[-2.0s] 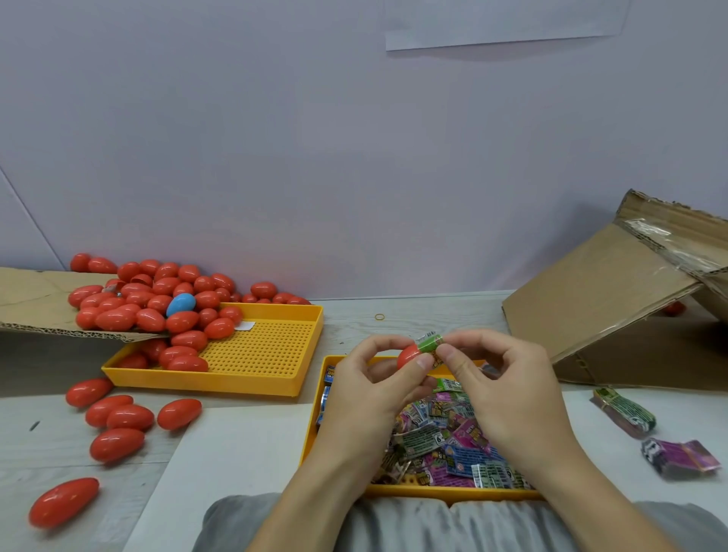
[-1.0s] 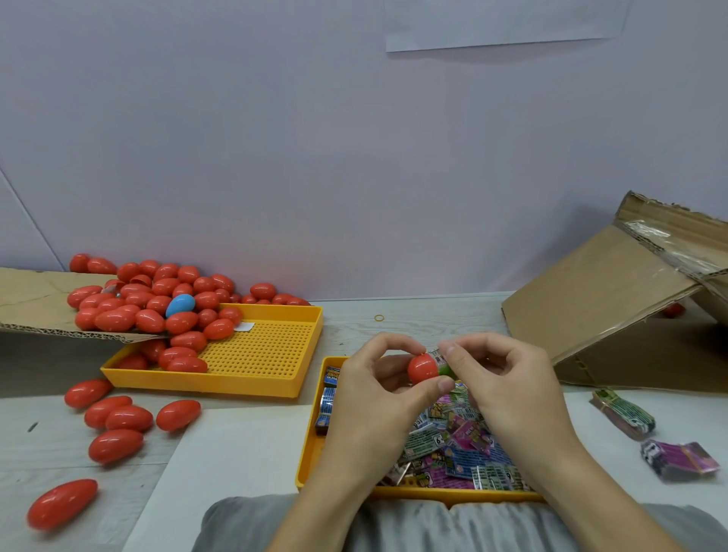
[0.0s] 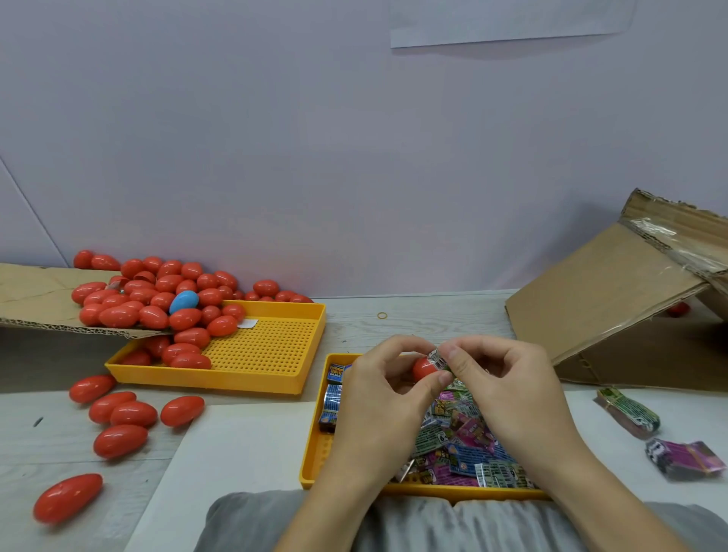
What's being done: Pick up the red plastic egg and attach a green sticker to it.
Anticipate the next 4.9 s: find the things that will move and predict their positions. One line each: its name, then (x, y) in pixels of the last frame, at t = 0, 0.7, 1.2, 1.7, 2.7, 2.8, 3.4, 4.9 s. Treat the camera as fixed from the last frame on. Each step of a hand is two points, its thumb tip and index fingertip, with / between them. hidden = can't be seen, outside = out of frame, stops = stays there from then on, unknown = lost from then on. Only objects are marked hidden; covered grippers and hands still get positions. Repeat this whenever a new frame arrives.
red plastic egg: (425, 368) (419, 361) (412, 363) (427, 365) (424, 365) (420, 360) (427, 359) (394, 335)
green printed sticker sleeve: (439, 361) (435, 348) (424, 351) (430, 361) (426, 366) (422, 359) (428, 357) (395, 337)
left hand: (455, 374)/(444, 352) (442, 359)/(430, 350) (436, 347)/(437, 344) (423, 337)/(438, 349) (414, 342)/(449, 370) (404, 338)/(446, 368) (412, 341)/(446, 373) (391, 338)/(384, 333)
right hand: (442, 345)/(434, 353) (413, 378)/(429, 350) (410, 379)/(418, 347) (411, 382)/(406, 343) (412, 385)/(406, 347) (403, 384)/(407, 331) (408, 374)/(411, 329) (442, 349)/(433, 321)

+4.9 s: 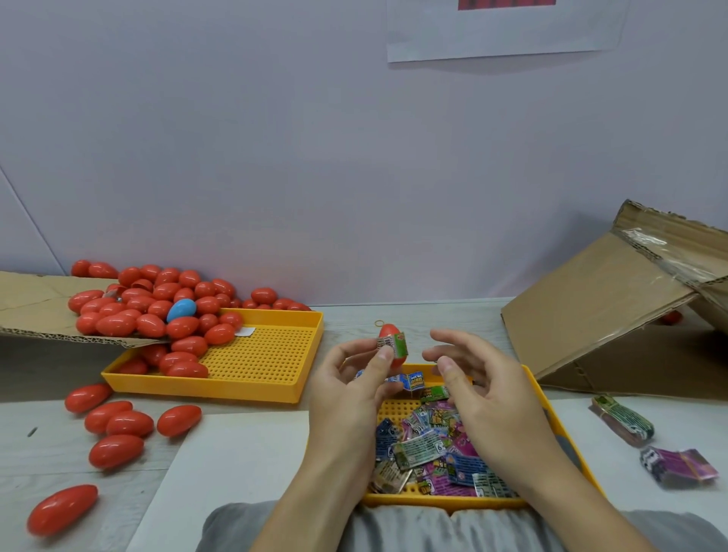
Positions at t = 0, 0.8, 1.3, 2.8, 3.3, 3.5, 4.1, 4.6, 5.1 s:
red plastic egg: (391, 344) (412, 371) (414, 362) (705, 241) hidden hidden hidden hidden hidden
green printed sticker sleeve: (392, 346) (412, 368) (416, 362) (718, 239) hidden hidden hidden hidden hidden
red plastic egg: (298, 307) (298, 307) (298, 307) (298, 307) (298, 307) (298, 307) (298, 307) (305, 299) (425, 304)
left hand: (388, 347)/(381, 342) (408, 366)/(442, 371) (417, 360)/(414, 360) (399, 362)/(399, 354) (366, 368)/(385, 357) (371, 367)/(393, 366) (295, 286)/(306, 287) (302, 305)/(306, 294) (442, 314)/(432, 296)
right hand: (439, 357)/(430, 330) (403, 395)/(407, 354) (411, 387)/(412, 348) (558, 234)/(548, 237) (432, 391)/(405, 399) (415, 413)/(410, 430) (424, 385)/(420, 396) (425, 382)/(422, 396) (440, 366)/(423, 368)

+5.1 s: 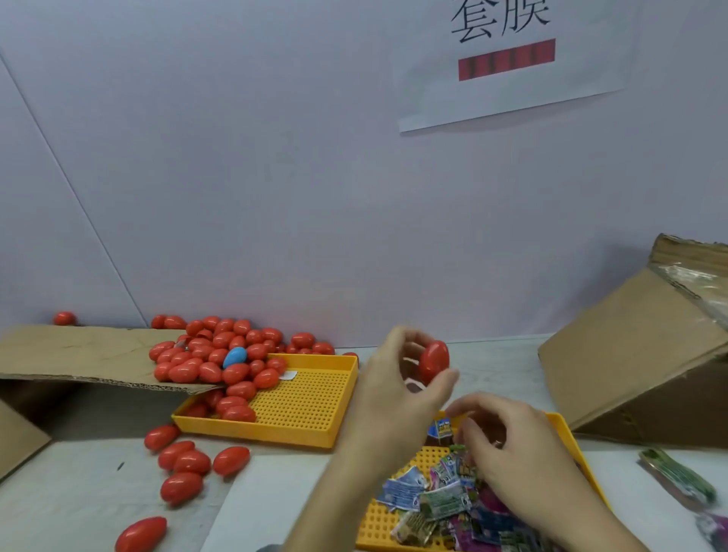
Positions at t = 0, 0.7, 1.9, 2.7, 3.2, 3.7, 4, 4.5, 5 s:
red plastic egg: (433, 362) (422, 389) (418, 390) (425, 393) (425, 393) (417, 395) (413, 393) (377, 382) (384, 384)
left hand: (455, 368)/(443, 351) (448, 394)/(433, 358) (427, 386)/(420, 378) (418, 384)/(430, 376) (427, 382)/(434, 377) (406, 386)/(434, 383) (407, 385)/(423, 379) (393, 375)/(374, 370) (400, 377)/(383, 371)
right hand: (460, 416)/(441, 420) (430, 410)/(424, 376) (422, 407)/(425, 386) (419, 413)/(424, 380) (420, 413)/(425, 381) (417, 419)/(421, 381) (418, 417)/(416, 383) (434, 473)/(435, 465) (416, 510)/(406, 486)

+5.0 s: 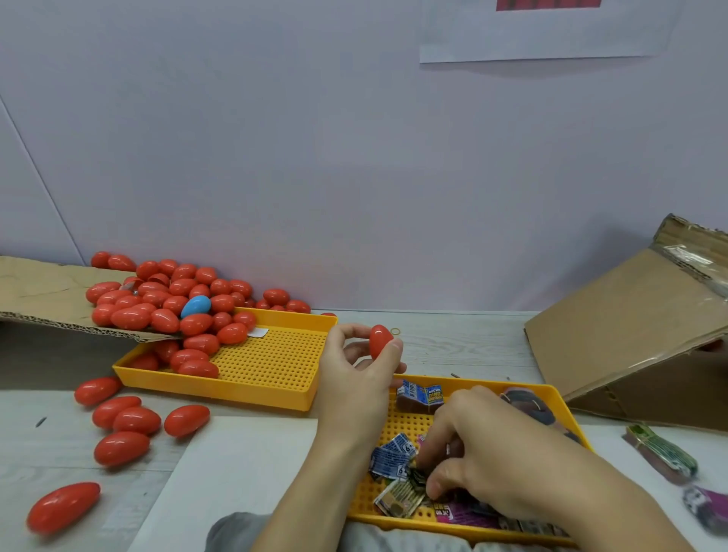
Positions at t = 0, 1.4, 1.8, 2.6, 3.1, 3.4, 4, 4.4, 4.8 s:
red plastic egg: (381, 343) (411, 375) (419, 390) (409, 370) (395, 364) (397, 365) (400, 365) (425, 365) (431, 365)
green printed sticker sleeve: (423, 475) (456, 368) (456, 387) (442, 377) (433, 375) (434, 380) (441, 381) (464, 351) (450, 356)
left hand: (398, 337)/(378, 329) (453, 372)/(450, 386) (445, 377)/(448, 400) (441, 372)/(444, 367) (418, 364)/(426, 348) (421, 363)/(429, 347) (434, 366)/(429, 350) (440, 364)/(442, 347) (453, 368)/(436, 350)
right hand: (409, 480)/(398, 454) (459, 360)/(461, 351) (460, 386)/(438, 335) (445, 403)/(432, 339) (454, 365)/(437, 353) (450, 370)/(437, 381) (447, 369)/(434, 377) (468, 339)/(463, 348) (457, 351)/(454, 354)

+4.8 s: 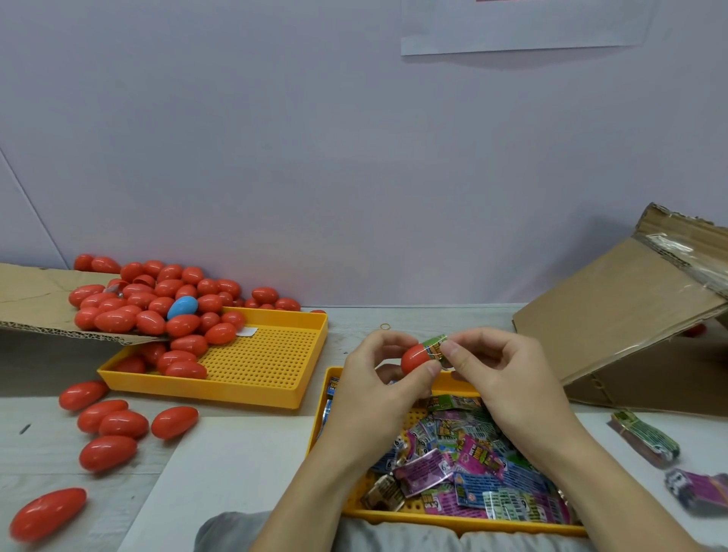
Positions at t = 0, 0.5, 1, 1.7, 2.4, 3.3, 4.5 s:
left hand: (439, 361)/(423, 343) (432, 362)/(413, 341) (433, 355)/(416, 339) (441, 379)/(415, 333) (442, 379)/(414, 332) (441, 382)/(417, 335) (430, 347)/(420, 340)
right hand: (443, 343)/(439, 346) (438, 346)/(435, 345) (439, 345)/(438, 346) (438, 338)/(432, 346) (442, 341)/(425, 344) (441, 345)/(422, 345) (405, 378)/(423, 343)

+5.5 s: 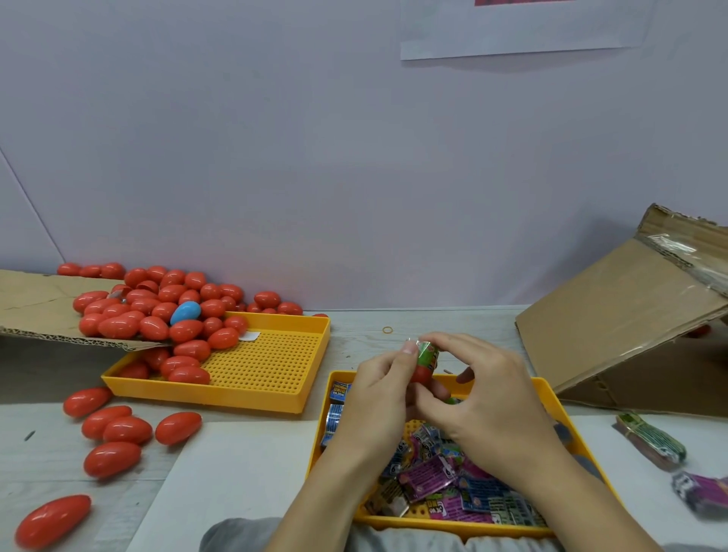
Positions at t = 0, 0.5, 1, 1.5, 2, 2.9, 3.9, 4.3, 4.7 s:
red plastic egg: (423, 366) (424, 365) (420, 372) (425, 367) (420, 360) (416, 362) (408, 352) (423, 363) (493, 303)
green printed sticker sleeve: (427, 355) (426, 360) (423, 367) (427, 365) (421, 356) (418, 358) (414, 350) (450, 321) (485, 293)
left hand: (411, 341)/(445, 367) (414, 342)/(447, 362) (411, 341)/(447, 357) (421, 342)/(451, 372) (401, 339)/(440, 353) (401, 346)/(430, 355) (412, 346)/(400, 344) (416, 336)/(396, 340) (372, 332)/(384, 336)
right hand: (411, 384)/(405, 343) (412, 384)/(407, 338) (408, 391)/(398, 347) (411, 382)/(407, 345) (410, 378)/(412, 332) (402, 387)/(407, 333) (403, 375)/(417, 336) (405, 367)/(404, 351) (498, 299)/(477, 305)

